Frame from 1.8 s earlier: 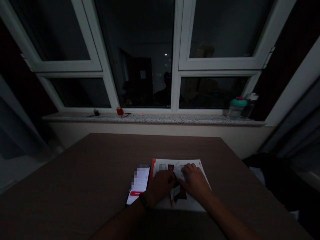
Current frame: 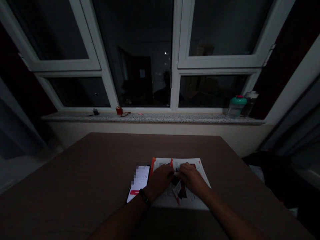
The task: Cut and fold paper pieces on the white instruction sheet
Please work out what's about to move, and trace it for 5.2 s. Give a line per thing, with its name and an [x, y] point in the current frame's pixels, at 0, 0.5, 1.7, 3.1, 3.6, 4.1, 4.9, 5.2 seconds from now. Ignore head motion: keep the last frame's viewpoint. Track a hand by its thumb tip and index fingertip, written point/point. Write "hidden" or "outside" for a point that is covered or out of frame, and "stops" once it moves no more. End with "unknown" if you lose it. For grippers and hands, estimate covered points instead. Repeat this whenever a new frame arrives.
folded printed paper piece: [176, 181] [176, 181] [175, 182] [175, 179] [176, 174] [177, 173] [176, 172] [176, 176]
left hand: [170, 176]/[173, 175] [170, 178]/[174, 177] [171, 185]/[176, 182] [171, 181]/[173, 181] [173, 181]/[174, 175] [171, 179]/[174, 174] [176, 176]/[176, 173] [175, 176]/[173, 177]
right hand: [180, 174]/[179, 178] [182, 177]/[178, 177] [180, 184]/[178, 182] [182, 181]/[176, 180] [185, 182]/[176, 183] [185, 182]/[177, 183] [182, 180]/[176, 175] [181, 179]/[177, 175]

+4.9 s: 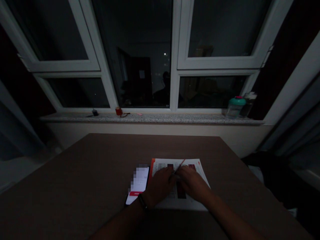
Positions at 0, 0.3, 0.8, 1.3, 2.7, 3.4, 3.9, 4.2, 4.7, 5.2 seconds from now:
folded printed paper piece: [175, 173] [176, 177] [175, 179] [176, 179] [177, 184] [176, 185] [176, 187] [177, 184] [175, 177] [175, 177]
left hand: [175, 178]/[176, 174] [175, 177]/[173, 178] [172, 178]/[170, 176] [170, 179]/[171, 174] [169, 178]/[173, 182] [170, 183]/[174, 180] [171, 184]/[174, 182] [172, 185]/[175, 175] [171, 182]/[176, 175] [172, 178]/[173, 177]
right hand: [182, 181]/[175, 176] [180, 180]/[176, 176] [181, 181]/[173, 176] [180, 180]/[179, 168] [182, 179]/[177, 183] [180, 184]/[178, 185] [178, 187]/[177, 186] [180, 183]/[173, 181] [180, 183]/[175, 180] [180, 180]/[174, 179]

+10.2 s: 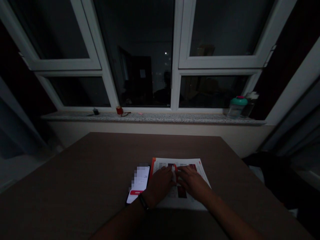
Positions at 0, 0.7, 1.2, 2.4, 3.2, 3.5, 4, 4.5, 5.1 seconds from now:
left hand: [173, 182]/[175, 177] [173, 183]/[174, 170] [173, 180]/[174, 175] [170, 183]/[173, 185] [171, 183]/[175, 179] [172, 182]/[175, 180] [174, 180]/[176, 182] [175, 181]/[177, 185] [175, 185]/[175, 187]
right hand: [181, 180]/[175, 173] [180, 178]/[177, 172] [182, 177]/[180, 178] [184, 183]/[178, 186] [180, 178]/[177, 180] [179, 177]/[177, 179] [179, 175]/[178, 179] [178, 174]/[177, 178] [182, 176]/[177, 178]

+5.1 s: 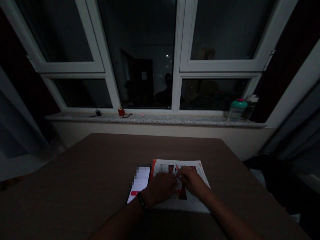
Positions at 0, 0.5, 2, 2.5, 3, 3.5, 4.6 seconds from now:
left hand: [175, 186]/[175, 189] [176, 184]/[173, 188] [174, 181]/[173, 172] [172, 182]/[177, 172] [172, 183]/[176, 165] [171, 181]/[174, 182] [175, 185]/[175, 189]
right hand: [182, 178]/[177, 179] [183, 179]/[185, 182] [181, 179]/[177, 179] [183, 179]/[179, 174] [183, 178]/[182, 180] [185, 183]/[179, 182] [185, 187]/[179, 189]

